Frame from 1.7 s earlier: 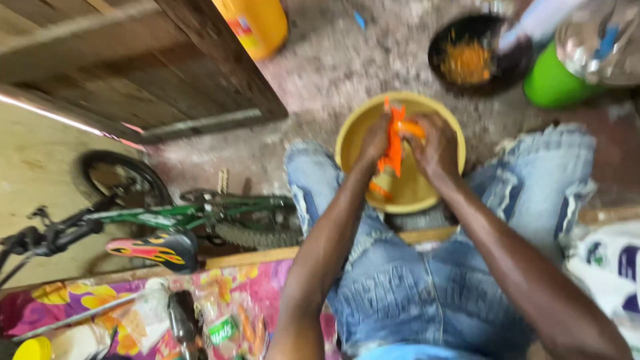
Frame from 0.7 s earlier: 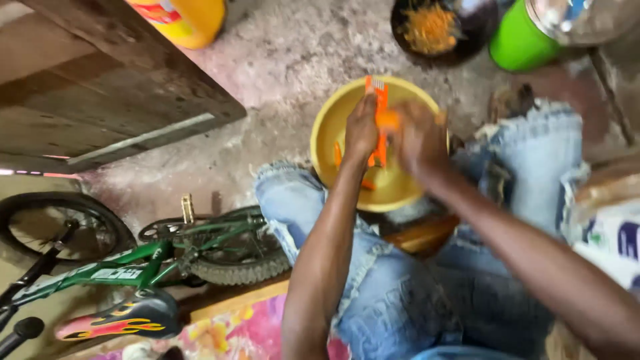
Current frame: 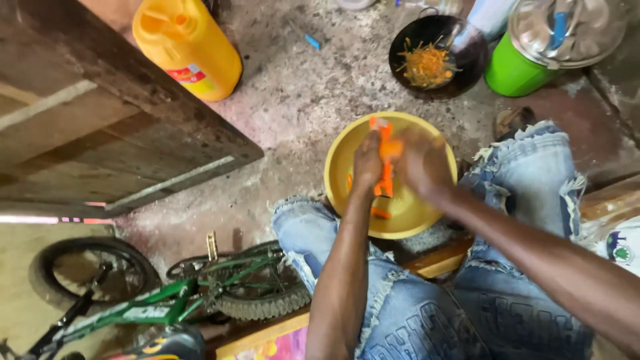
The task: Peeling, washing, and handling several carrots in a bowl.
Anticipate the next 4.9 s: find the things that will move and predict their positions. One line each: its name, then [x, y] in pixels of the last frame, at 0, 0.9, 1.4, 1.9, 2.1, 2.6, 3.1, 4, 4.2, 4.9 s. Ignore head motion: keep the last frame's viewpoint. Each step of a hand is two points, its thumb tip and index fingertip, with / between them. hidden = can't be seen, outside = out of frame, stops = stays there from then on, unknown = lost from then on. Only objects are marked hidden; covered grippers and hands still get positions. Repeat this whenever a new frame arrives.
peeled carrot: [394, 148] [401, 167] [398, 152] [407, 136] [405, 129] [397, 144] [393, 165] [404, 137] [395, 172] [417, 139]
left hand: [375, 133]/[383, 131] [386, 129]/[392, 129] [383, 129]/[389, 128] [388, 130]/[398, 130] [387, 129]/[392, 129] [386, 132]/[393, 132] [386, 132]/[395, 134] [391, 132]/[402, 136] [392, 132]/[399, 135] [382, 127]/[401, 139]
right hand: [397, 156]/[395, 144] [405, 166]/[403, 148] [412, 151]/[409, 135] [404, 149]/[409, 133] [411, 150]/[406, 138] [408, 149]/[402, 140] [408, 160]/[404, 147] [407, 156]/[407, 146] [406, 165]/[407, 151] [404, 147]/[409, 131]

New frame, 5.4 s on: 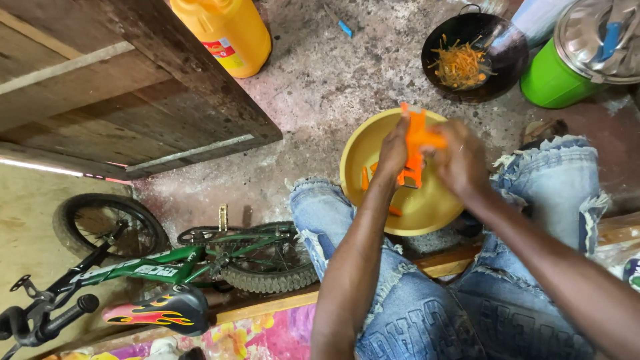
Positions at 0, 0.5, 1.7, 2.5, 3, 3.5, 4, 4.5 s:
orange plastic grater-peeler: [414, 146] [416, 147] [400, 146] [398, 133] [410, 142] [424, 153] [423, 154] [418, 153]
peeled carrot: [432, 140] [428, 129] [404, 157] [401, 158] [420, 138] [431, 125] [430, 125] [425, 133]
left hand: [403, 114]/[419, 122] [403, 118]/[416, 122] [397, 117]/[408, 121] [397, 106]/[399, 107] [397, 111]/[415, 118] [410, 120]/[415, 120] [410, 122]/[417, 126] [411, 127]/[417, 128]
right hand: [424, 150]/[432, 132] [429, 146]/[425, 132] [418, 156]/[414, 141] [404, 163]/[407, 151] [421, 150]/[419, 129] [433, 140]/[432, 126] [430, 152]/[429, 133] [427, 155]/[425, 141]

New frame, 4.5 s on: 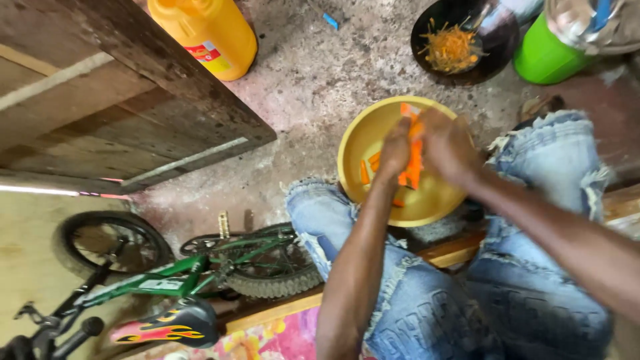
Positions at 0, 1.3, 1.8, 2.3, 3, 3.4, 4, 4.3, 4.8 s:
peeled carrot: [419, 128] hidden [406, 167] [429, 125] [421, 119] [407, 160] [420, 137] [426, 109] [414, 135]
left hand: [406, 121]/[412, 121] [400, 119]/[405, 120] [407, 120]/[410, 121] [403, 108]/[419, 118] [398, 117]/[406, 121] [402, 118]/[406, 116] [409, 121]/[412, 119] stops
right hand: [422, 150]/[420, 136] [426, 141]/[430, 126] [411, 157]/[418, 143] [424, 137]/[426, 116] [427, 135]/[421, 123] [422, 141]/[417, 133] [425, 151]/[422, 134] [424, 135]/[425, 126] [420, 151]/[420, 134]

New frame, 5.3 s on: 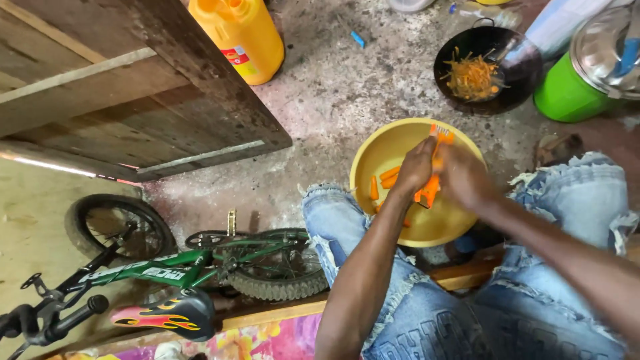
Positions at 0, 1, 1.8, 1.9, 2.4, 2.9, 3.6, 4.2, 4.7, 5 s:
orange plastic grater-peeler: [436, 166] [432, 166] [433, 148] [417, 148] [470, 143] [449, 158] [445, 170] [442, 174] stops
peeled carrot: [438, 165] [462, 150] [505, 138] [511, 136] [550, 125] [478, 159] [460, 161] [453, 148] [448, 145] [449, 144]
left hand: [436, 138]/[443, 141] [427, 136]/[434, 143] [424, 114]/[423, 130] [417, 114]/[421, 132] [465, 105]/[477, 127] [442, 124]/[449, 131] [436, 139]/[438, 139] [431, 142]/[437, 142] [427, 136]/[433, 136] [430, 138]/[433, 136]
right hand: [452, 172]/[451, 156] [454, 152]/[459, 137] unknown

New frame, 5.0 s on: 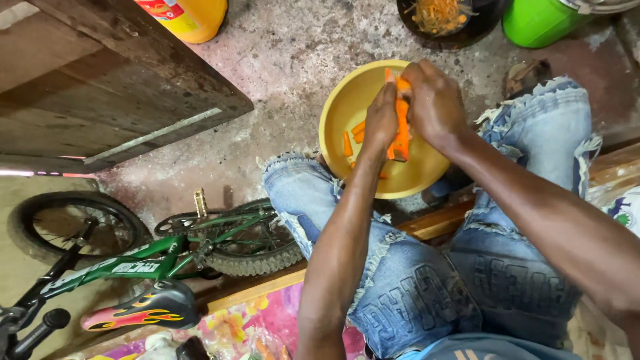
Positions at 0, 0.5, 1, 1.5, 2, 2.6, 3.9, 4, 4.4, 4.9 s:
orange plastic grater-peeler: [401, 117] [401, 119] [401, 119] [405, 111] [407, 108] [410, 108] [408, 105] [415, 108] [417, 111] [424, 119]
peeled carrot: [404, 85] [403, 103] [424, 90] [442, 78] [429, 97] [422, 116] [410, 118] [415, 101] [423, 87] [424, 95]
left hand: [385, 81]/[391, 80] [387, 85]/[400, 91] [394, 88]/[399, 90] [393, 76]/[401, 84] [394, 74]/[399, 77] [401, 76]/[403, 73] [404, 75]/[410, 76] [402, 79]/[407, 79] [411, 79]/[421, 82] [412, 85]/[417, 83]
right hand: [409, 110]/[399, 93] [414, 113]/[407, 96] [417, 114]/[415, 111] [442, 87]/[444, 75] [424, 105]/[426, 89] [427, 119]/[425, 101] [422, 117]/[418, 104] [428, 112]/[420, 100] [426, 100]/[425, 91] [427, 99]/[423, 94]

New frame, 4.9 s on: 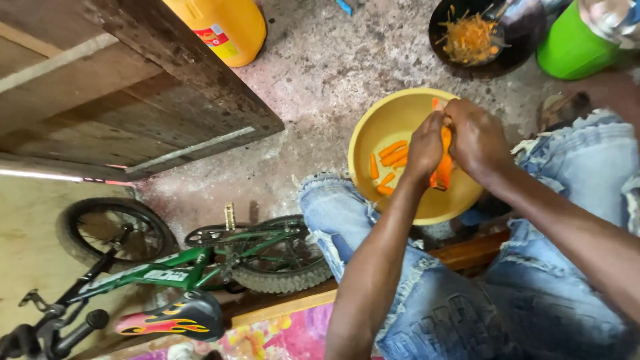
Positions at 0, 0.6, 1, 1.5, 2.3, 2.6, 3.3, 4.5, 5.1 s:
orange plastic grater-peeler: [444, 146] [432, 131] [437, 143] [431, 142] [425, 146] [434, 145] [440, 144] [432, 148] [433, 140]
peeled carrot: [447, 125] [448, 130] [446, 121] [437, 135] [430, 149] [439, 138] [448, 128] stops
left hand: [434, 113]/[439, 111] [413, 97]/[426, 101] [419, 111]/[428, 109] [417, 110]/[422, 109] [420, 116]/[423, 114] [422, 115]/[433, 117] [436, 113]/[441, 111] [429, 114]/[434, 116] [424, 109]/[425, 106]
right hand: [449, 129]/[446, 124] [445, 140]/[448, 117] [449, 137]/[445, 123] [451, 141]/[443, 125] [445, 150]/[439, 129] [451, 147]/[443, 135] [450, 142]/[450, 129] stops

